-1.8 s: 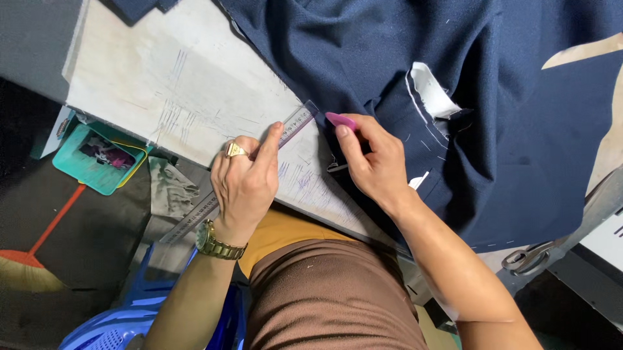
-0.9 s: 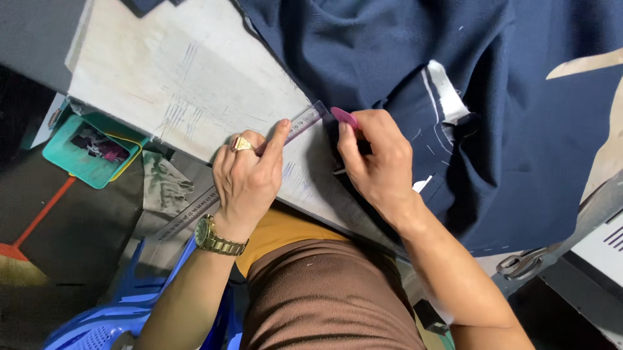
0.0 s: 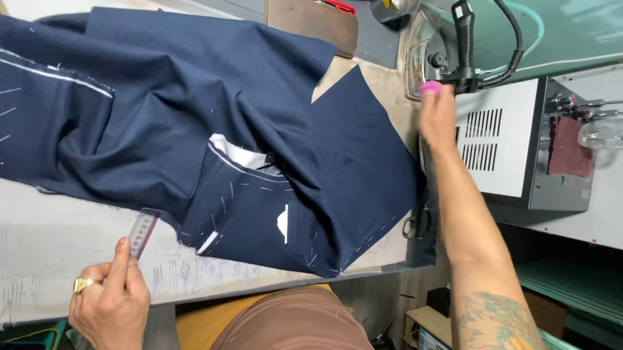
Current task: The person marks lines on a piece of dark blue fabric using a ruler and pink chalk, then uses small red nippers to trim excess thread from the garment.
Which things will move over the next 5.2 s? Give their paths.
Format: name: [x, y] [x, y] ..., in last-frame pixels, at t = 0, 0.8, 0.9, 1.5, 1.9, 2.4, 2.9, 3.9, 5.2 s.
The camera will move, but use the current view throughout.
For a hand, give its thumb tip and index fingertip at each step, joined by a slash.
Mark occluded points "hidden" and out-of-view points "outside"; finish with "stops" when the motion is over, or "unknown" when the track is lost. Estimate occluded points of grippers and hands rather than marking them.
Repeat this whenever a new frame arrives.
clear plastic ruler: [122, 282] [96, 315] [92, 312] [59, 300] [56, 296] [55, 295] [55, 296] [45, 300] [44, 305]
pink tailor's chalk: [431, 88] [162, 221] [133, 217] [155, 186] [136, 197] [131, 197] [130, 198] [125, 221] [109, 202]
left hand: [120, 253]/[125, 240] [116, 263]/[122, 245] [118, 263]/[121, 245] [88, 255]/[88, 236] [86, 252]/[85, 232] [82, 252]/[83, 232] [82, 253]/[82, 231] [72, 253]/[77, 230] [76, 257]/[83, 236]
right hand: [433, 89]/[431, 90] [152, 231]/[144, 231] [134, 220]/[133, 223] [155, 185]/[152, 191] [140, 201]/[134, 197] [136, 201]/[128, 191] [135, 202]/[127, 190] [126, 223]/[119, 217] [113, 207]/[106, 203]

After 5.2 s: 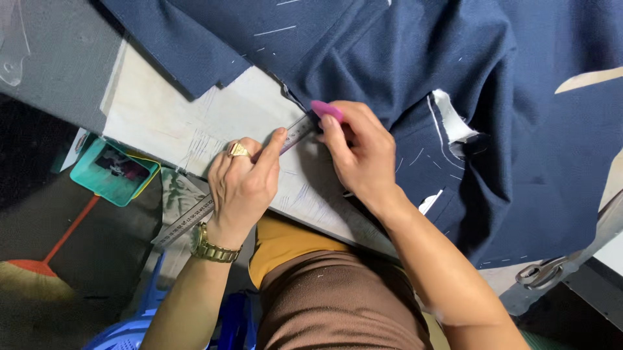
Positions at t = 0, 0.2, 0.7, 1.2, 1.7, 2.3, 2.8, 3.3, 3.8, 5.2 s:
clear plastic ruler: [237, 178] [230, 164] [227, 165] [227, 165] [217, 157] [215, 154] [215, 155] [214, 147] [214, 152] [162, 122]
pink tailor's chalk: [327, 111] [330, 100] [323, 101] [326, 101] [303, 103] [309, 88] [296, 75] [298, 69] [304, 68] [393, 15]
dark blue garment: [423, 51] [423, 51] [423, 51] [423, 51] [423, 51] [423, 51] [423, 51] [423, 51] [423, 51] [462, 57]
left hand: [271, 147]/[285, 131] [260, 136]/[270, 117] [261, 132]/[270, 112] [256, 133]/[268, 114] [245, 122]/[257, 104] [243, 120]/[254, 101] [241, 119]/[251, 99] [236, 112]/[241, 90] [234, 117]/[241, 95] outside
right hand: [328, 117]/[324, 111] [331, 108]/[328, 98] [323, 107]/[325, 91] [327, 105]/[323, 99] [306, 109]/[304, 103] [311, 91]/[308, 82] [303, 79]/[297, 69] [299, 74]/[299, 59] [302, 73]/[299, 61] [387, 38]/[386, 24]

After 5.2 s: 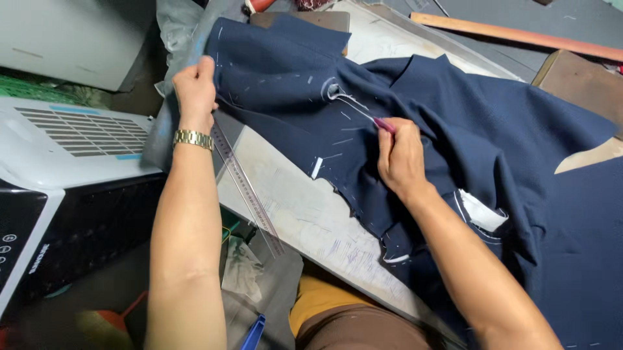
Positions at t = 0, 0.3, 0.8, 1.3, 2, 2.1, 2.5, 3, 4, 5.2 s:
pink tailor's chalk: [385, 124] [427, 163] [424, 181] [307, 183] [315, 211] [321, 207] [330, 180] [339, 234] stops
dark blue garment: [428, 146] [432, 149] [425, 154] [428, 163] [403, 160] [408, 161] [408, 161] [408, 161] [417, 161] [410, 164]
small red thread nippers: hidden hidden hidden outside outside outside outside outside hidden [287, 190]
left hand: [213, 61]/[209, 84] [228, 97]/[227, 100] [140, 103]/[135, 101] [247, 85]/[230, 102] [275, 178]/[270, 172] [272, 185]/[268, 177] [267, 189]/[264, 181] [283, 189]/[286, 186] [270, 191]/[268, 190] [275, 201]/[281, 203]
right hand: [383, 137]/[381, 130] [427, 168]/[432, 161] [414, 187]/[410, 185] [307, 185]/[303, 183] [309, 213]/[303, 210] [315, 209]/[310, 207] [321, 182]/[318, 177] [346, 239]/[358, 239] [514, 129]/[530, 127] [289, 201]/[296, 209]

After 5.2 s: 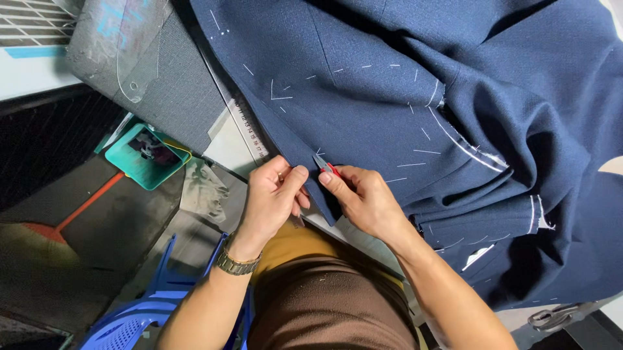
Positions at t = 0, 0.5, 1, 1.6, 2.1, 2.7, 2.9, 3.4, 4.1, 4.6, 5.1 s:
pink tailor's chalk: [365, 214] [365, 214] [365, 214] [365, 214] [365, 214] [365, 214] [365, 214] [365, 214] [368, 214] [358, 240] [370, 254]
dark blue garment: [477, 146] [478, 147] [483, 157] stops
left hand: [302, 172]/[308, 175] [302, 172]/[307, 177] [294, 165]/[305, 143] [314, 170]/[322, 151] [295, 150]/[293, 122] [267, 134]/[279, 107] [266, 134]/[262, 103] [307, 188]/[305, 175] [340, 195]/[343, 179] stops

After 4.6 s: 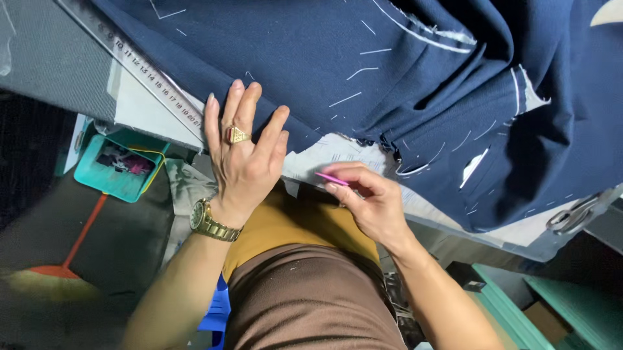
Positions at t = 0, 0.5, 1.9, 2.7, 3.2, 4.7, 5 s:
pink tailor's chalk: [332, 179] [346, 188] [316, 129] [314, 128] [306, 108] [162, 36] [190, 49]
left hand: [285, 128]/[287, 106] [288, 128]/[288, 107] [297, 135]/[303, 110] [299, 137]/[301, 108] [209, 75]/[188, 46] [165, 61]/[129, 18] [133, 44]/[96, 3]
right hand: [323, 186]/[327, 180] [332, 188]/[336, 194] [323, 142]/[326, 129] [322, 141]/[323, 130] [305, 114]/[304, 113] [168, 46]/[161, 30] [189, 60]/[187, 52]

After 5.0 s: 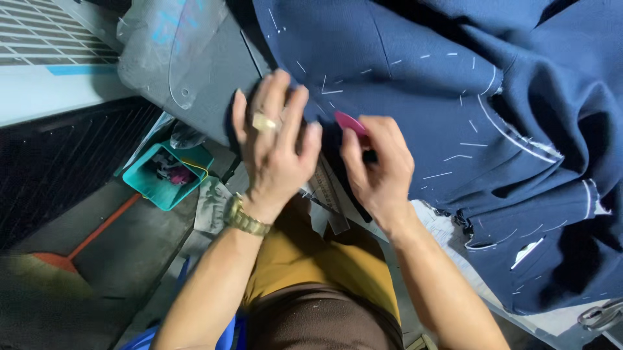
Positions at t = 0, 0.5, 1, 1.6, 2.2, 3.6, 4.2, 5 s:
clear plastic ruler: [298, 138] [298, 138] [307, 161] [333, 138] [346, 149] stops
pink tailor's chalk: [350, 123] [366, 146] [401, 193] [430, 195] [408, 237] stops
left hand: [311, 113]/[299, 82] outside [324, 207]/[301, 201] [369, 185]/[370, 206] [370, 162]/[339, 131] stops
right hand: [349, 132]/[349, 127] [367, 152]/[367, 153] [398, 200]/[400, 201] [427, 203]/[426, 201] [403, 242]/[411, 240] [400, 238]/[409, 235] stops

